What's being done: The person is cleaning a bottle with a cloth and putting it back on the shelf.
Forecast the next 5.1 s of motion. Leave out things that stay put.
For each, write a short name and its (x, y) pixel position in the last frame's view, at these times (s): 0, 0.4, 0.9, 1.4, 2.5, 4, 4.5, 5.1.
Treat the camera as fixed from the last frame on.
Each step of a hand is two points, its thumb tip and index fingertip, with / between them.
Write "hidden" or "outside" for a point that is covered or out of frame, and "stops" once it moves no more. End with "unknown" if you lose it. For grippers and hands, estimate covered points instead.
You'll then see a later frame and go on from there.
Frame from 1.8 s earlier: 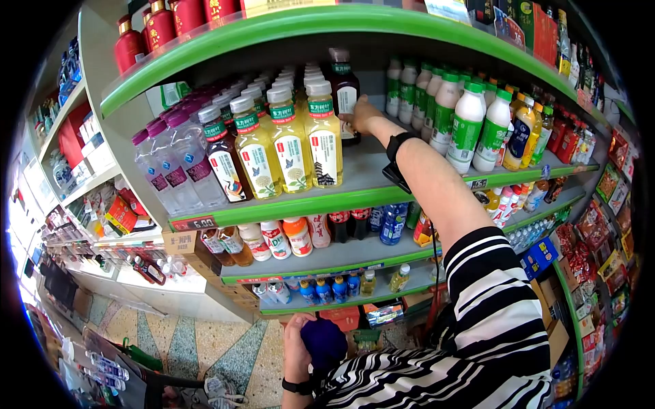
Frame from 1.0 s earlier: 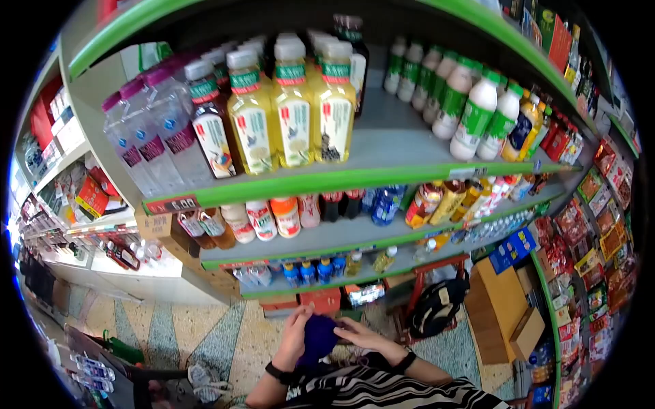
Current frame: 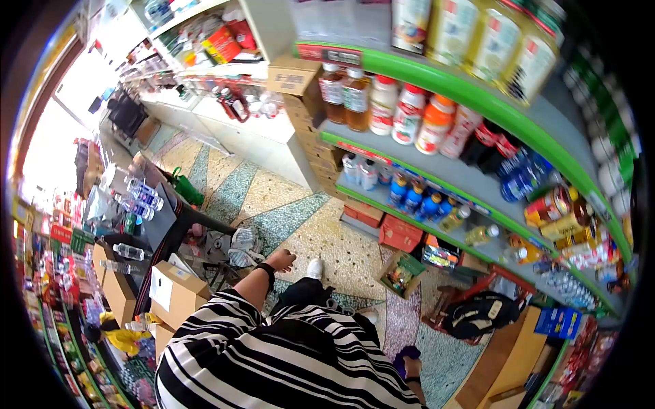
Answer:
purple cloth: (406, 359) (380, 300) (321, 215) (320, 192) (285, 207) (365, 308) (458, 333) (488, 314)
dark tea bottle with white label: (235, 105) (235, 105) (235, 105) (235, 105) (234, 104) (346, 284) (435, 316) (467, 307)
left hand: (295, 257)/(292, 265) (275, 219)/(276, 225) (232, 233)/(233, 240) (223, 136)/(222, 141) (239, 106)/(232, 104) (347, 301)/(386, 292) (408, 325)/(448, 314) (452, 324)/(477, 292)
right hand: (403, 358)/(409, 363) (381, 301)/(387, 302) (328, 227)/(341, 230) (317, 200)/(332, 206) (276, 211)/(284, 227) (355, 299)/(374, 310) (467, 339)/(485, 354) (519, 320)/(512, 314)

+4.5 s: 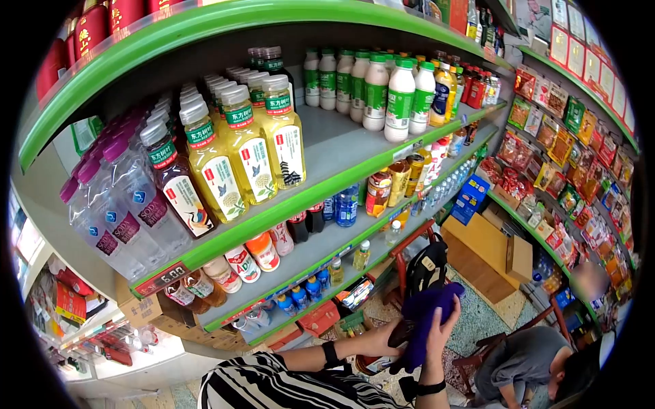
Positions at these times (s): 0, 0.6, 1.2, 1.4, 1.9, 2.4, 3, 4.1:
purple cloth: (428, 315) (426, 285) (440, 266) (429, 276) (428, 269) (422, 278) (468, 287) (480, 270)
dark tea bottle with white label: (405, 329) (411, 302) (431, 287) (423, 281) (421, 294) (413, 310) (463, 293) (482, 277)
left hand: (402, 351)/(408, 318) (419, 317)/(405, 289) (448, 304)/(415, 292) (438, 302)/(406, 289) (435, 317)/(408, 294) (423, 318)/(400, 305) (470, 319)/(444, 302) (489, 302)/(464, 289)
right hand: (436, 309)/(456, 295) (445, 260)/(437, 264) (447, 258)/(443, 242) (438, 271)/(429, 262) (428, 256)/(427, 233) (426, 248)/(406, 247) (483, 265)/(461, 264) (487, 249)/(476, 246)

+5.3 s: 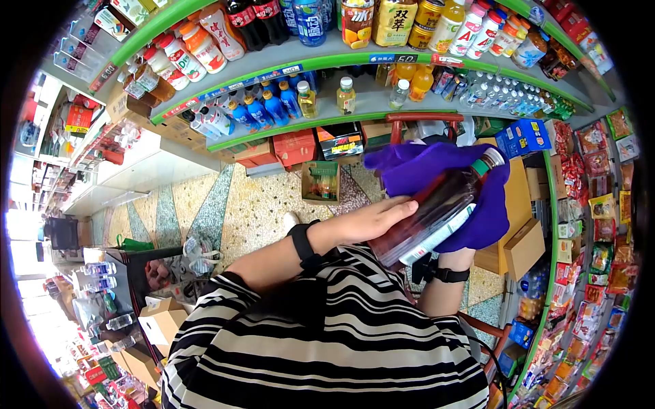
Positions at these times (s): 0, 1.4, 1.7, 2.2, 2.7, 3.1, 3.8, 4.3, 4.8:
purple cloth: (463, 196) (453, 207) (414, 211) (430, 198) (425, 208) (441, 225) (460, 210) (466, 218) (452, 214)
dark tea bottle with white label: (435, 213) (414, 208) (420, 166) (411, 145) (413, 159) (424, 200) (431, 216) (437, 207) (432, 203)
left hand: (418, 206)/(418, 203) (409, 241)/(408, 192) (414, 182)/(411, 164) (398, 136)/(429, 155) (397, 147)/(427, 170) (416, 194)/(422, 183) (411, 211)/(418, 216) (412, 248)/(414, 192) (416, 208)/(413, 197)
right hand: (493, 189)/(476, 168) (470, 187)/(467, 175) (419, 191)/(426, 180) (402, 207)/(419, 189) (405, 210)/(423, 194) (464, 197)/(442, 176) (499, 197)/(479, 176) (492, 189)/(477, 175) (461, 196)/(452, 182)

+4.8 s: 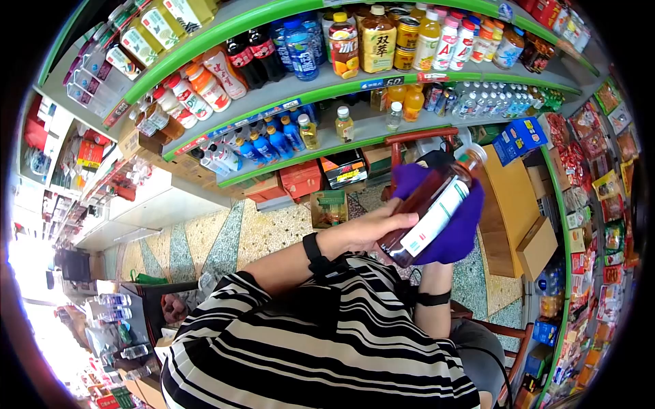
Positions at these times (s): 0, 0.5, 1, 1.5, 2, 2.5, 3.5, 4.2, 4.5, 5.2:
purple cloth: (452, 219) (432, 226) (409, 214) (413, 225) (411, 233) (456, 217) (423, 212) (394, 197) (361, 200) (238, 125)
dark tea bottle with white label: (430, 210) (417, 199) (383, 172) (384, 189) (398, 206) (399, 230) (407, 153) (349, 186) (335, 190) (271, 121)
left hand: (414, 215)/(413, 208) (422, 207)/(400, 189) (376, 154)/(399, 161) (371, 165)/(397, 174) (406, 207)/(399, 189) (415, 218)/(409, 212) (398, 159)/(412, 164) (327, 189)/(352, 180) (311, 185)/(335, 179) (265, 132)/(265, 111)
right hand: (458, 200)/(448, 189) (439, 200)/(429, 192) (388, 232)/(411, 203) (399, 233)/(408, 217) (417, 204)/(408, 197) (469, 193)/(457, 176) (403, 225)/(427, 190) (383, 217)/(392, 188) (359, 217)/(356, 186) (269, 131)/(284, 89)

